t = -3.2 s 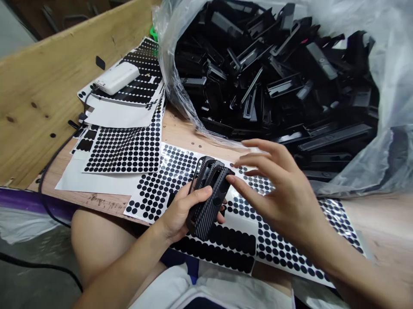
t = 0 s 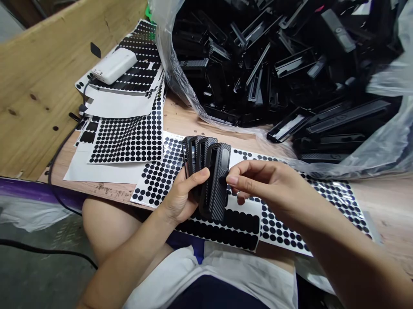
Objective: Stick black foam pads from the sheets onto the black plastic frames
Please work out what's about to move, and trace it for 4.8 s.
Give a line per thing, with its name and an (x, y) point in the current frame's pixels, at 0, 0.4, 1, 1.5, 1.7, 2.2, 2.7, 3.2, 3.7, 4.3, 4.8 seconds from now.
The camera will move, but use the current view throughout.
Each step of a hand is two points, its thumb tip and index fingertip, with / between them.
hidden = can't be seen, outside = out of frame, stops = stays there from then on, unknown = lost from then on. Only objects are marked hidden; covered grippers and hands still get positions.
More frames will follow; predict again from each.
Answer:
oblong black foam pad: hidden hidden hidden hidden (253, 169) (230, 164) (227, 164) stops
left hand: (211, 167)/(211, 158) (212, 168)/(209, 164) (213, 168)/(218, 166) (208, 166)/(218, 169) (210, 167)/(219, 173) (212, 169)/(219, 167) stops
right hand: (224, 181)/(230, 185) (216, 180)/(228, 187) (227, 175)/(230, 177) (231, 196)/(231, 201) (256, 164)/(258, 170) (234, 154)/(236, 162) (231, 155)/(230, 160) stops

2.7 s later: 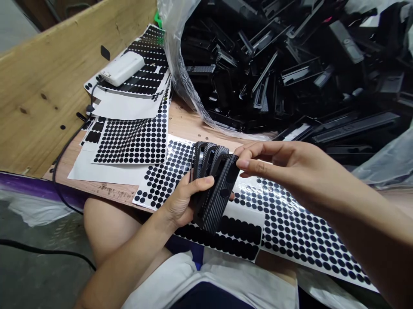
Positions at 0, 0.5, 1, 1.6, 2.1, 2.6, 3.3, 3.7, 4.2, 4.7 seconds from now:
stack of black plastic frames: (212, 185) (213, 185) (212, 185) (211, 186) (211, 185) (211, 185) (210, 188) (208, 184) (357, 277) hidden
left hand: (216, 176)/(223, 173) (216, 176)/(222, 173) (215, 176)/(221, 173) (214, 176)/(221, 173) (215, 176)/(221, 174) (215, 176)/(221, 173) (214, 180)/(219, 174) (216, 179)/(212, 169) unknown
right hand: (238, 163)/(235, 167) (237, 164)/(237, 168) (238, 164)/(235, 169) (236, 164)/(235, 168) (236, 163)/(235, 169) (232, 162)/(235, 168) (238, 169)/(232, 166) (238, 154)/(236, 135) (409, 296)/(338, 226) outside

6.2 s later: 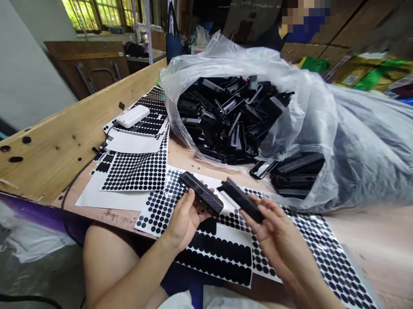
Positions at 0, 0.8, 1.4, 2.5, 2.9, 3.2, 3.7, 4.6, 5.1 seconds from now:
black plastic frame: (201, 192) (202, 201) (205, 203) (207, 204) (210, 205) (211, 205) (211, 205) (211, 208) (211, 210)
black plastic frame: (241, 200) hidden hidden (239, 183) (239, 183) (239, 183) (239, 183) (239, 183) hidden
round black foam pad: hidden hidden hidden (224, 198) (214, 202) (213, 203) (213, 203) hidden hidden
oblong black foam pad: hidden hidden hidden hidden hidden hidden hidden (230, 195) (220, 193)
left hand: (196, 186)/(205, 184) (199, 192)/(216, 203) (203, 193)/(214, 201) (203, 195)/(216, 204) (206, 198)/(219, 202) (207, 198)/(221, 200) (207, 198)/(221, 200) (207, 197)/(219, 204) (209, 200)/(221, 208)
right hand: (256, 199)/(259, 200) (232, 181)/(230, 184) (229, 184)/(229, 185) (220, 193)/(225, 200) (211, 201)/(219, 207) (211, 204)/(220, 208) (210, 202)/(218, 208) (232, 192)/(235, 195) (222, 188)/(225, 192)

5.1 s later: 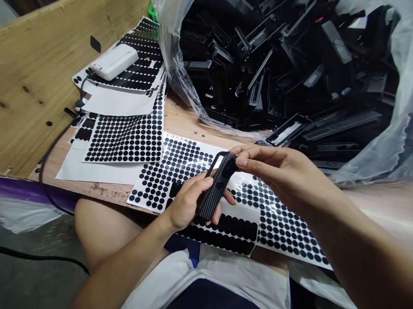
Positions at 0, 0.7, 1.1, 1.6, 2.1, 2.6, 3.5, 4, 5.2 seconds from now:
black plastic frame: (215, 186) (215, 187) (213, 188) (213, 182) (206, 173) stops
black plastic frame: hidden hidden hidden (270, 154) (265, 156) (221, 181) (215, 180) (214, 181) (214, 188)
left hand: (213, 175)/(228, 183) (214, 175)/(226, 185) (214, 174)/(225, 187) (219, 174)/(224, 180) (219, 169)/(218, 155) (225, 176)/(224, 172) (218, 171)/(216, 170) (217, 172)/(215, 170) (217, 178)/(219, 178)
right hand: (234, 161)/(236, 165) (229, 162)/(231, 164) (231, 162)/(231, 163) (265, 153)/(273, 147) (258, 157)/(260, 146) (246, 180)/(245, 184) (223, 178)/(227, 185) (217, 183)/(224, 186) (239, 161)/(240, 166)

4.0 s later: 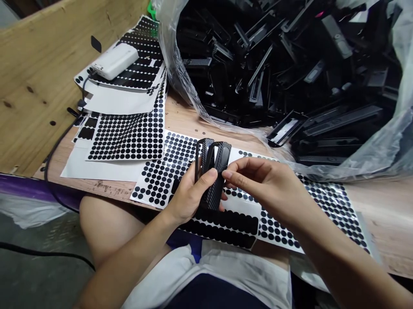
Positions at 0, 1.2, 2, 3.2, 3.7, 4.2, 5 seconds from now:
black plastic frame: (204, 167) (205, 170) (206, 170) (208, 170) (196, 164) (197, 164) (193, 163)
black plastic frame: (216, 176) (216, 183) (215, 183) (215, 185) (207, 170) (207, 167) (209, 153)
black plastic frame: (286, 129) (286, 129) (286, 129) (286, 129) (287, 132) (228, 183) (213, 182)
left hand: (218, 167)/(216, 166) (218, 173)/(221, 174) (218, 172)/(220, 176) (221, 172)/(221, 174) (208, 159)/(211, 155) (220, 171)/(210, 160) (215, 165)/(220, 168)
right hand: (218, 177)/(225, 180) (240, 156)/(240, 161) (238, 157)/(239, 161) (234, 149)/(233, 135) (292, 140)/(279, 142) (225, 201)/(217, 199) (251, 162)/(249, 164)

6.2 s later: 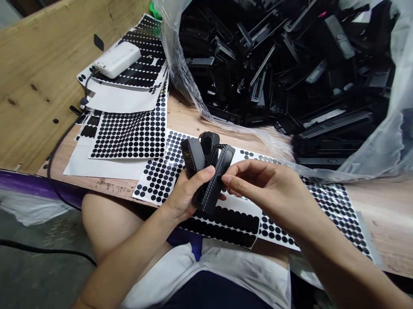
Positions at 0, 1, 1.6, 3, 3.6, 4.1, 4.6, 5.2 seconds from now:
black plastic frame: (194, 163) (189, 164) (191, 164) (191, 164) (190, 163) (189, 163) (226, 163) hidden
black plastic frame: (209, 152) (205, 151) (207, 151) (206, 152) (206, 150) (204, 151) (236, 164) hidden
black plastic frame: (215, 179) (210, 181) (210, 183) (209, 181) (209, 182) (211, 181) (255, 191) hidden
oblong black foam pad: hidden (242, 163) (227, 165) (226, 163) (225, 164) (223, 162) hidden hidden
left hand: (214, 165)/(222, 171) (209, 166)/(220, 179) (213, 167)/(222, 178) (215, 167)/(220, 177) (214, 167)/(219, 176) (212, 165)/(218, 174) (205, 156)/(214, 140) (233, 170)/(231, 170)
right hand: (218, 179)/(224, 184) (249, 155)/(249, 159) (232, 159)/(237, 164) (232, 158)/(235, 162) (227, 159)/(231, 163) (227, 158)/(233, 144) (223, 168)/(227, 152) (327, 300)/(323, 291)

